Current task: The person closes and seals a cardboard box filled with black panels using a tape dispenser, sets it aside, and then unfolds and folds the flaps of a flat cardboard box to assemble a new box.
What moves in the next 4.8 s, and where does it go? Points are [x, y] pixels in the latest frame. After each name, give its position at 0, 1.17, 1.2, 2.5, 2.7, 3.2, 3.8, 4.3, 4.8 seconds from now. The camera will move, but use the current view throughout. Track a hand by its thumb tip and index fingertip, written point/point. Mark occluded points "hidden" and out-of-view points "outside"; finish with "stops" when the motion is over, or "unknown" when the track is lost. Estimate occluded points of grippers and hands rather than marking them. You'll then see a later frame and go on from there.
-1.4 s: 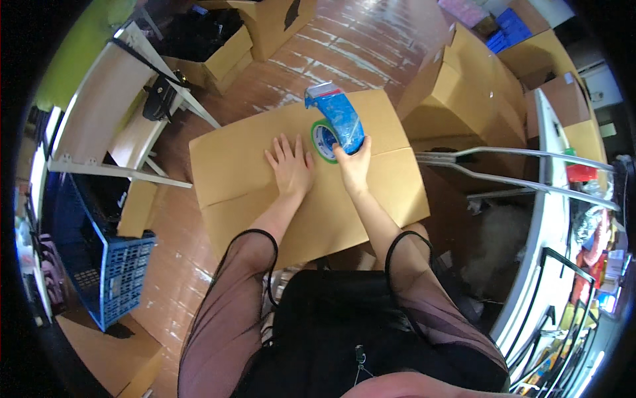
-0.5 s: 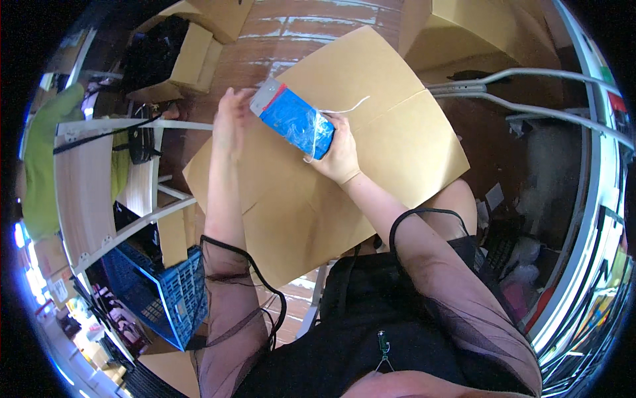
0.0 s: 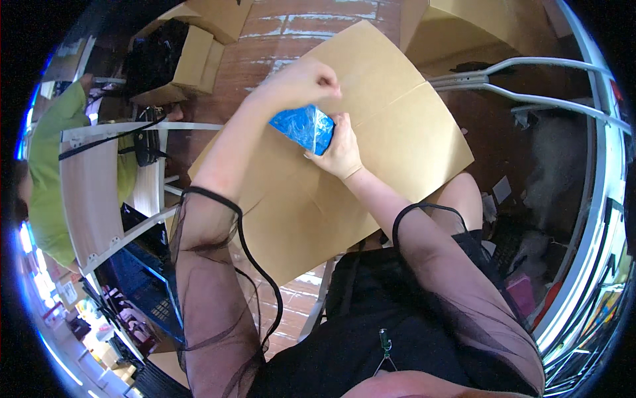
blue tape dispenser: [306, 127] [297, 110] [298, 111] [292, 115] [298, 115] [299, 114] [296, 113] [292, 123] [290, 129]
left hand: [334, 98]/[329, 96] [273, 116]/[268, 115] [272, 114]/[267, 112] [240, 81]/[253, 86] [264, 67]/[278, 84] [264, 87]/[277, 86] [265, 85]/[273, 81] [214, 52]/[218, 51] [275, 96]/[278, 97]
right hand: [306, 148]/[328, 115] [305, 140]/[326, 108] [305, 139]/[326, 108] [304, 146]/[322, 113] [311, 146]/[329, 113] [313, 146]/[332, 111] [311, 147]/[326, 107] [313, 162]/[322, 113] [310, 170]/[318, 120]

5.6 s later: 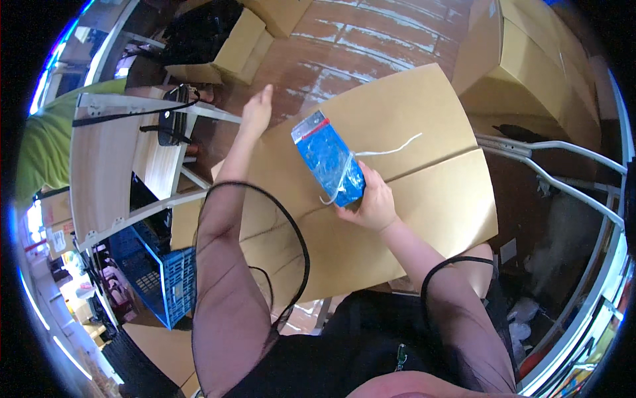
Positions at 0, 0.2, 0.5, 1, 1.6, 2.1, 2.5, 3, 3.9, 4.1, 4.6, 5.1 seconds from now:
blue tape dispenser: [328, 159] [337, 152] [339, 152] [328, 160] [332, 143] [331, 133] [313, 91] [308, 90] [299, 82] [294, 81] [304, 81] [309, 94]
left hand: [271, 86]/[265, 89] [292, 157]/[285, 141] [307, 86]/[303, 79] [319, 91]/[327, 106] [342, 231]/[329, 197] [340, 216]/[333, 190] [347, 168]/[328, 145] [351, 170]/[326, 141] [352, 170]/[331, 143] [330, 131]/[302, 110] [339, 132]/[316, 113] [331, 136]/[308, 117]
right hand: [339, 204]/[362, 159] [345, 194]/[371, 152] [345, 191]/[370, 151] [341, 206]/[362, 161] [338, 177]/[362, 138] [342, 171]/[356, 126] [332, 118]/[333, 75] [327, 113]/[330, 73] [314, 102]/[319, 61] [308, 101]/[312, 57] [320, 107]/[323, 63] [323, 118]/[330, 77]

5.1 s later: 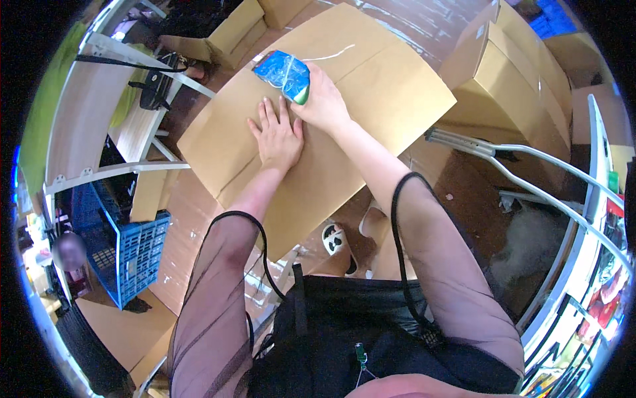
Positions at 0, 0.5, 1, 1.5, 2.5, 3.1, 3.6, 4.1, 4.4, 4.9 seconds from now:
blue tape dispenser: [284, 76] [308, 92] [395, 170] [428, 254] [431, 255] [391, 209] [380, 190] [373, 182] [353, 214] [571, 312]
right hand: [294, 99]/[306, 63] [317, 119]/[333, 86] [407, 203]/[428, 166] [428, 285]/[457, 255] [428, 277]/[449, 257] [389, 227]/[408, 205] [381, 205]/[399, 187] [376, 192]/[391, 181] [355, 222]/[365, 206] [546, 329]/[583, 313]

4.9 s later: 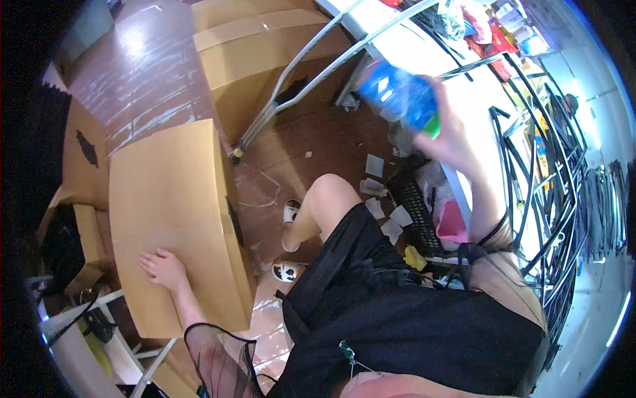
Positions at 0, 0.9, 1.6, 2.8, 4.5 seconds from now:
blue tape dispenser: [399, 97] [409, 35] stops
large cardboard box: [177, 227] [177, 227] [177, 227] [176, 237] [174, 240]
left hand: [158, 250]/[142, 254] [158, 248]/[141, 253] [113, 229]/[101, 239] [135, 250]/[119, 253] [288, 286]/[272, 278]
right hand: [418, 128]/[421, 77] [224, 242]/[209, 215] [195, 263]/[178, 234] [238, 221]/[231, 228] unknown

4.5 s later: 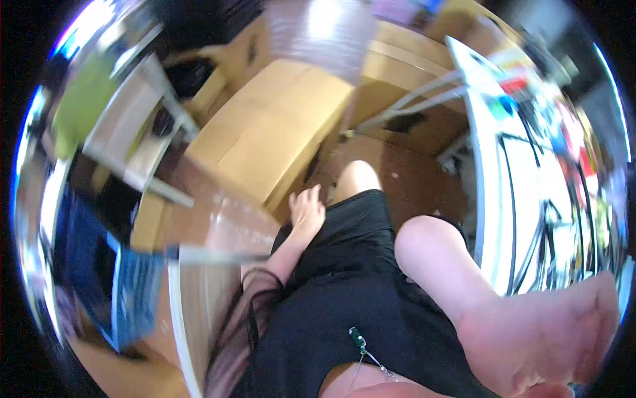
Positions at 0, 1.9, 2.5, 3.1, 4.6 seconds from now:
large cardboard box: [268, 129] [268, 129] [275, 131] [284, 135] [285, 100]
left hand: [317, 203]/[314, 185] [301, 191]/[293, 174] [213, 165]/[195, 170] [204, 186]/[193, 196] [165, 168]/[178, 180]

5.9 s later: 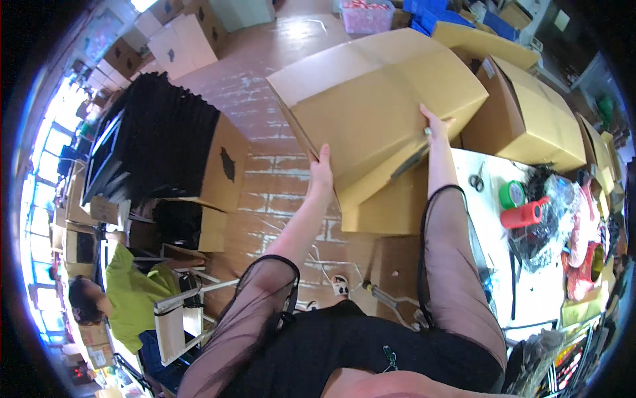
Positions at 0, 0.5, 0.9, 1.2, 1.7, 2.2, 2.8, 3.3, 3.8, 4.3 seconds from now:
large cardboard box: [378, 109] [372, 134] [361, 122] [371, 118] [376, 105] [390, 88] [385, 82] [405, 88] [410, 80] [407, 80]
left hand: [326, 147]/[321, 147] [319, 126]/[285, 128] [321, 140]/[285, 135] [334, 146]/[302, 137] [326, 139]/[297, 131] [306, 110]/[290, 105] [301, 83]/[290, 80] [337, 99]/[315, 86] [342, 63]/[320, 59] [330, 63]/[314, 60]
right hand: [421, 104]/[450, 115] [414, 102]/[419, 103] [445, 86]/[473, 86] [474, 84]/[491, 91] [472, 73]/[474, 87] [490, 97]/[487, 106] [481, 94]/[483, 106] [505, 108]/[503, 117] [505, 111]/[504, 118] [472, 81]/[482, 71]

